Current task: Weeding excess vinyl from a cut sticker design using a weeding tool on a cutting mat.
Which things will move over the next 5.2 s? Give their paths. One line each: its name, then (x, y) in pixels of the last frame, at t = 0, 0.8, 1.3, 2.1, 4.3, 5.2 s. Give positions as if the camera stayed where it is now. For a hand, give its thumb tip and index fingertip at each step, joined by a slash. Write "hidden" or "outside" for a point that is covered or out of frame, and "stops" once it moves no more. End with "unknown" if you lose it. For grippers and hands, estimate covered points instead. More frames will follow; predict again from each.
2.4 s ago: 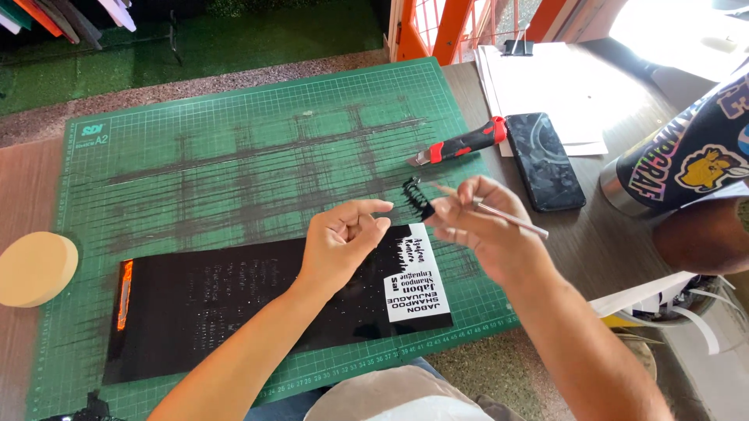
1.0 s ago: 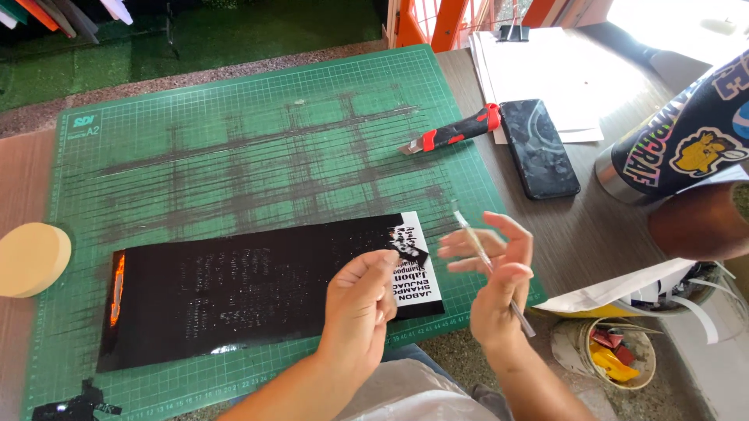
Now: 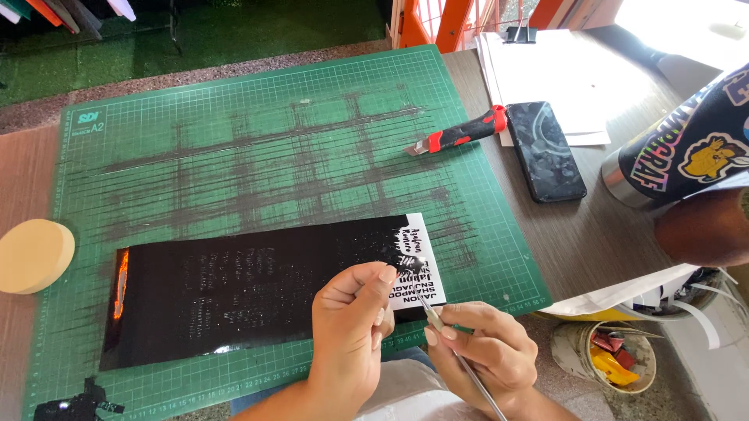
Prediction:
metal weeding tool: (461, 360) (460, 361) (461, 361) (460, 359) (445, 306) (440, 302)
small black vinyl scrap: (405, 264) (413, 268) (415, 271) (419, 275) (47, 418) (50, 410)
left hand: (388, 274)/(395, 280) (391, 274)/(397, 284) (395, 282)/(393, 279) (405, 291)/(399, 285) (116, 415)/(102, 387) (372, 256)/(391, 241)
right hand: (429, 329)/(448, 336) (429, 334)/(449, 341) (432, 339)/(453, 344) (435, 340)/(456, 343) (425, 287)/(431, 289) (424, 286)/(433, 302)

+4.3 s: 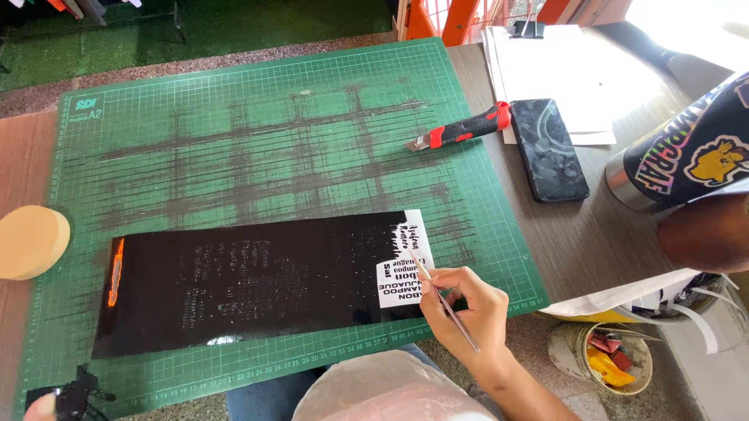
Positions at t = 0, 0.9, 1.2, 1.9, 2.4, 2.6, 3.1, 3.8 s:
metal weeding tool: (446, 304) (441, 300) (439, 299) (446, 298) (450, 283) (445, 276) (435, 278) (436, 279)
left hand: (114, 398)/(100, 370) (374, 250)/(393, 236) (384, 251)/(396, 237) (383, 253)/(393, 241) (362, 231)/(375, 219) (359, 246)/(367, 225) (387, 212)/(412, 217) (361, 232)/(370, 229)
right hand: (427, 284)/(432, 286) (426, 283)/(434, 299) (424, 282)/(435, 301) (432, 279)/(438, 292) (434, 271)/(438, 274) (428, 271)/(432, 262) (419, 273)/(421, 264) (422, 273)/(424, 270)

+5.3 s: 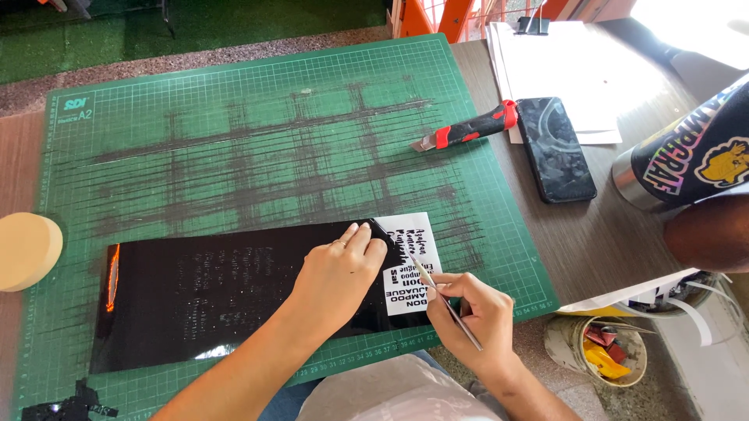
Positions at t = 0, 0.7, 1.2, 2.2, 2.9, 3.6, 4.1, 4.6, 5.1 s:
left hand: (352, 261)/(369, 252) (348, 246)/(358, 249) (366, 272)/(357, 250) (364, 270)/(350, 248) (381, 243)/(347, 245) (373, 254)/(376, 221) (390, 264)/(394, 217) stops
right hand: (433, 294)/(444, 304) (434, 293)/(447, 306) (435, 292)/(439, 304) (434, 294)/(443, 306) (434, 293)/(441, 308) (434, 294)/(447, 304) (440, 289)/(439, 283) (430, 289)/(431, 292) (428, 291)/(430, 296)

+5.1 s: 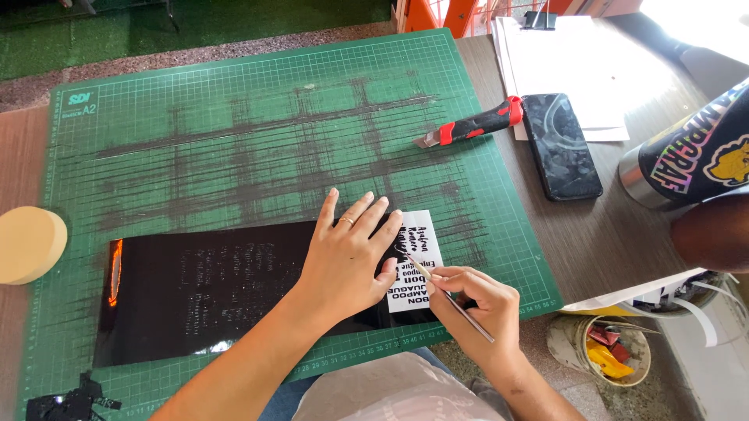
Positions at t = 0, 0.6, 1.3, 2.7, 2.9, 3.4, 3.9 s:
metal weeding tool: (451, 299) (451, 305) (470, 294) (454, 295) stops
left hand: (392, 260)/(400, 215) (348, 240)/(346, 259) (346, 244)/(353, 251) (379, 240)/(361, 234) (389, 247)/(360, 224) (378, 248)/(366, 223) (374, 251)/(364, 225)
right hand: (430, 288)/(432, 293) (431, 292)/(433, 301) (446, 278)/(461, 298) (433, 279)/(448, 301) (434, 281)/(451, 302) (434, 281)/(447, 301) (434, 281)/(445, 302)

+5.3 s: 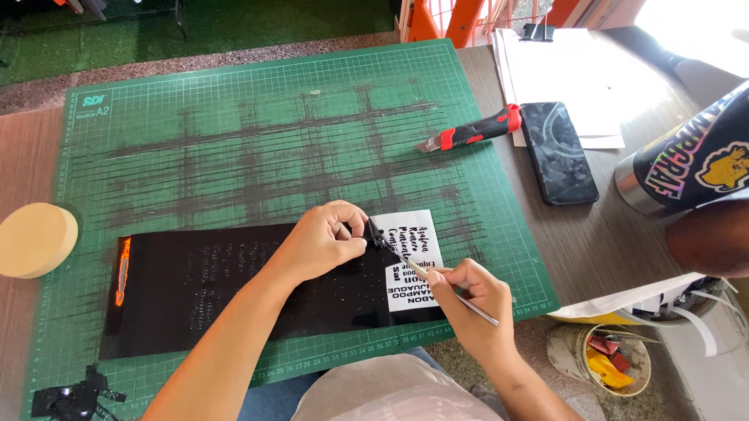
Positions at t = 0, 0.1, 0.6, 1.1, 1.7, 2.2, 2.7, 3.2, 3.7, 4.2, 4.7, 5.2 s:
metal weeding tool: (452, 292) (453, 293) (449, 295) (443, 314) (432, 320) (431, 317) (466, 323) (464, 326) (463, 326) (463, 326) (463, 327) (447, 328)
left hand: (361, 246)/(353, 246) (359, 244)/(352, 244) (357, 245)/(351, 246) (362, 241)/(353, 241) (385, 237)/(358, 240) (380, 240)/(356, 223) (378, 243)/(356, 224) (366, 241)/(351, 224) (361, 238)/(348, 225) (358, 237)/(347, 222) (358, 236)/(347, 223) (366, 236)/(354, 223)
right hand: (434, 277)/(448, 300) (436, 277)/(453, 301) (432, 283)/(447, 304) (423, 299)/(433, 310) (416, 305)/(427, 320) (416, 305)/(424, 313) (452, 294)/(448, 297) (453, 296)/(441, 302) (453, 298)/(442, 304) (453, 297)/(441, 305) (452, 298)/(442, 306) (423, 303)/(422, 302)

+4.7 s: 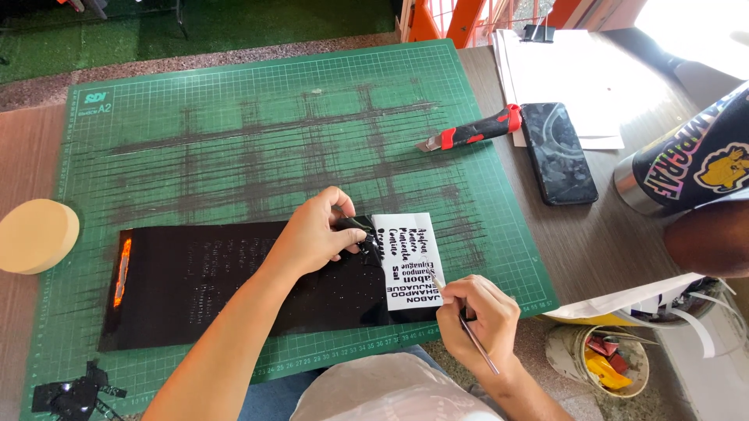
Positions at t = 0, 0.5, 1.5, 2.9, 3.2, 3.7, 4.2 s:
metal weeding tool: (466, 325) (450, 326) (462, 317) (446, 324) stops
right hand: (455, 297)/(445, 304) (426, 302)/(425, 300) (442, 293)/(432, 288) (422, 301)/(415, 303) stops

